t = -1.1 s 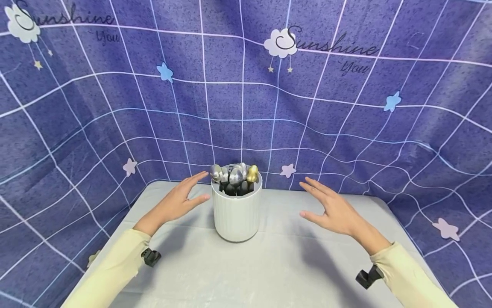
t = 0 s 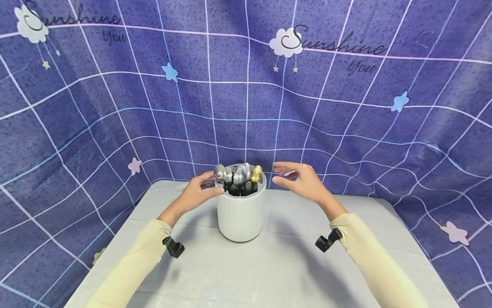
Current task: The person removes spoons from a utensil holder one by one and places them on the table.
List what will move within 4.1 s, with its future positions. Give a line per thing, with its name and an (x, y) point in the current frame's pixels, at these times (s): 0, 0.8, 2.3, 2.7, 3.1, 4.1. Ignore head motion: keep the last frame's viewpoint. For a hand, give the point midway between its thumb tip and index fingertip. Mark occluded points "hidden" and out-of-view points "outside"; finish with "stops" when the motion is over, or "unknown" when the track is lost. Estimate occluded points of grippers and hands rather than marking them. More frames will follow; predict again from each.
gold spoon: (256, 176) (256, 176) (255, 175) (254, 174) (254, 172) (257, 158)
right hand: (268, 172) (255, 170) (254, 170) (253, 169) (252, 165) (257, 139)

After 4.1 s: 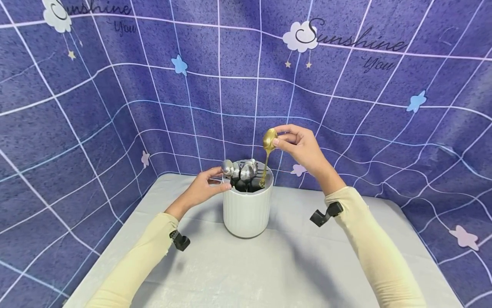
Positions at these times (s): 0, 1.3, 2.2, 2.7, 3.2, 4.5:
gold spoon: (267, 157) (293, 185) (290, 204) (287, 213) (285, 220) (281, 226)
right hand: (268, 137) (295, 164) (290, 184) (287, 192) (286, 198) (280, 205)

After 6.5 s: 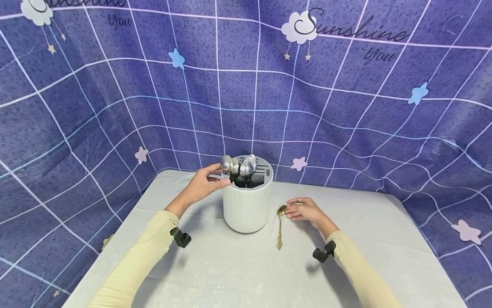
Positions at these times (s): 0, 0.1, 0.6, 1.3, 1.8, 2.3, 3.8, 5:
right hand: (282, 206) (284, 206) (289, 195) (281, 170) (266, 158) (256, 156) (252, 163) (258, 159)

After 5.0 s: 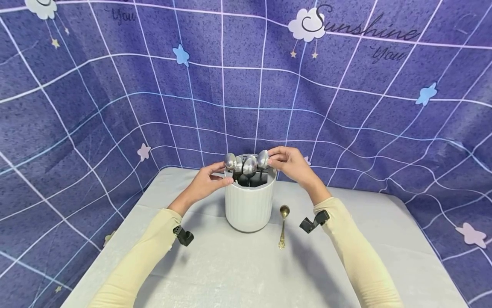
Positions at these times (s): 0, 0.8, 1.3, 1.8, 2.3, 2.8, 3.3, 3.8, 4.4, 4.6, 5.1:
silver spoon: (262, 163) (263, 158) (263, 155) (263, 149) (270, 145) (289, 151) (297, 162) (300, 176) (302, 193) (301, 198) (301, 206)
right hand: (261, 159) (263, 151) (264, 141) (264, 132) (271, 125) (292, 131) (300, 143) (303, 156) (303, 172) (303, 177) (302, 185)

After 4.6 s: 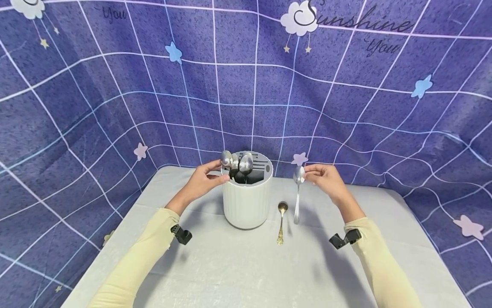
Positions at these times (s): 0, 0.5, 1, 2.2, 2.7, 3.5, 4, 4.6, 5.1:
silver spoon: (298, 194) (298, 202) (297, 211) (296, 221) stops
right hand: (299, 173) (299, 182) (297, 190) (297, 201) (295, 203) (293, 204) (297, 206) (301, 197) (293, 178)

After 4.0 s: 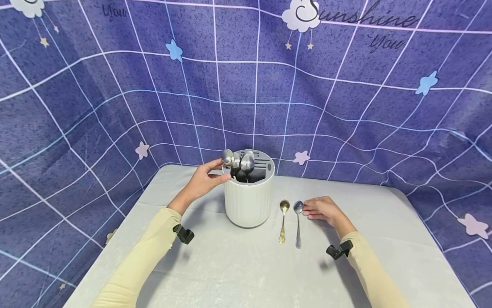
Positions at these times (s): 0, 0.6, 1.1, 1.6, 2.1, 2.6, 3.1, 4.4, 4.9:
right hand: (299, 204) (303, 196) (294, 176) (277, 158) (261, 153) (249, 156) (246, 157) (243, 162) (241, 164)

